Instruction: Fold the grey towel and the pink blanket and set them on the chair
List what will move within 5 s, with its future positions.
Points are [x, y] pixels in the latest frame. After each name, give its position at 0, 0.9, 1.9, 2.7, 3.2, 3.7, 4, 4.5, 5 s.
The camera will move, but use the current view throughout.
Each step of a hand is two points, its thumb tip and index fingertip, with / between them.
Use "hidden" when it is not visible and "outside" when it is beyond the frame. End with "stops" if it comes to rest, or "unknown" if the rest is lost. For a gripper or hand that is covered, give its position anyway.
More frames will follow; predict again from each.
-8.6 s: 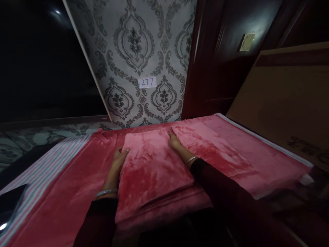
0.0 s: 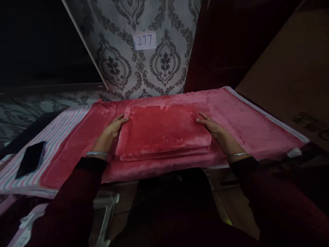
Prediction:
pink plush blanket: [163, 130] [166, 132] [164, 133] [164, 130] [158, 129] [149, 133] [147, 135] [150, 134] [150, 134]
left hand: [131, 120]/[129, 114] [127, 146]/[127, 141] [125, 152]/[127, 143] [137, 134]/[132, 122] [187, 108]/[185, 105] [191, 105]/[184, 108] stops
right hand: [195, 120]/[196, 112] [210, 140]/[208, 142] [207, 146]/[206, 148] [206, 144]/[200, 147] [204, 150]/[195, 142] [191, 151]/[195, 155] [197, 152]/[199, 158] [201, 149]/[200, 159] [201, 149]/[197, 155]

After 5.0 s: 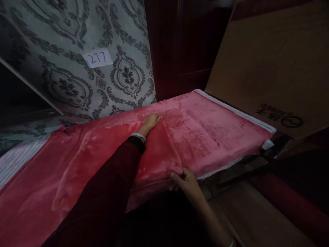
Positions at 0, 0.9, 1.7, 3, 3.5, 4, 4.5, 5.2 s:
pink plush blanket: [117, 161] [118, 161] [130, 158] [131, 156] [131, 156] [131, 156] [134, 157] [127, 163]
left hand: [161, 117]/[159, 120] [159, 118]/[157, 121] [131, 136]/[132, 127] [105, 174]/[109, 160] [102, 199]/[94, 178] [92, 200]/[87, 182] [84, 211]/[91, 192] [109, 138]/[106, 132]
right hand: [169, 171]/[172, 177] [172, 171]/[177, 183] [173, 172]/[177, 176] [159, 162]/[157, 150] [167, 180]/[166, 159] [174, 176]/[169, 160] [187, 160]/[175, 151] [137, 131]/[139, 122]

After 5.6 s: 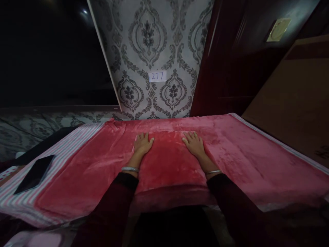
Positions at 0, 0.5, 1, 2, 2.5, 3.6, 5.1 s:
left hand: [152, 138]/[148, 134] [154, 138]/[149, 133] [152, 146]/[153, 143] [163, 182]/[167, 181] [175, 151]/[179, 145] [173, 165]/[175, 149] [161, 188]/[165, 171]
right hand: [183, 139]/[184, 134] [185, 139]/[186, 134] [202, 187]/[195, 182] [194, 183]/[189, 185] [187, 180]/[184, 176] [199, 164]/[198, 151] [206, 186]/[203, 170]

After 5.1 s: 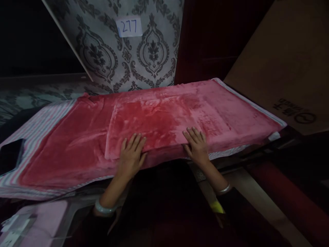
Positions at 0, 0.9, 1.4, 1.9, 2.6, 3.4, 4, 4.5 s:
left hand: [145, 152]/[148, 137] [115, 158]/[120, 143] [110, 143]/[112, 131] [134, 106]/[131, 103] [131, 107]/[130, 109] [131, 106]/[128, 105] [149, 117]/[147, 109] [149, 116]/[147, 108]
right hand: [185, 144]/[182, 132] [200, 141]/[192, 132] [200, 126]/[195, 120] [166, 99]/[167, 95] [168, 104]/[168, 103] [168, 103]/[170, 100] [154, 116]/[153, 108] [154, 115]/[153, 108]

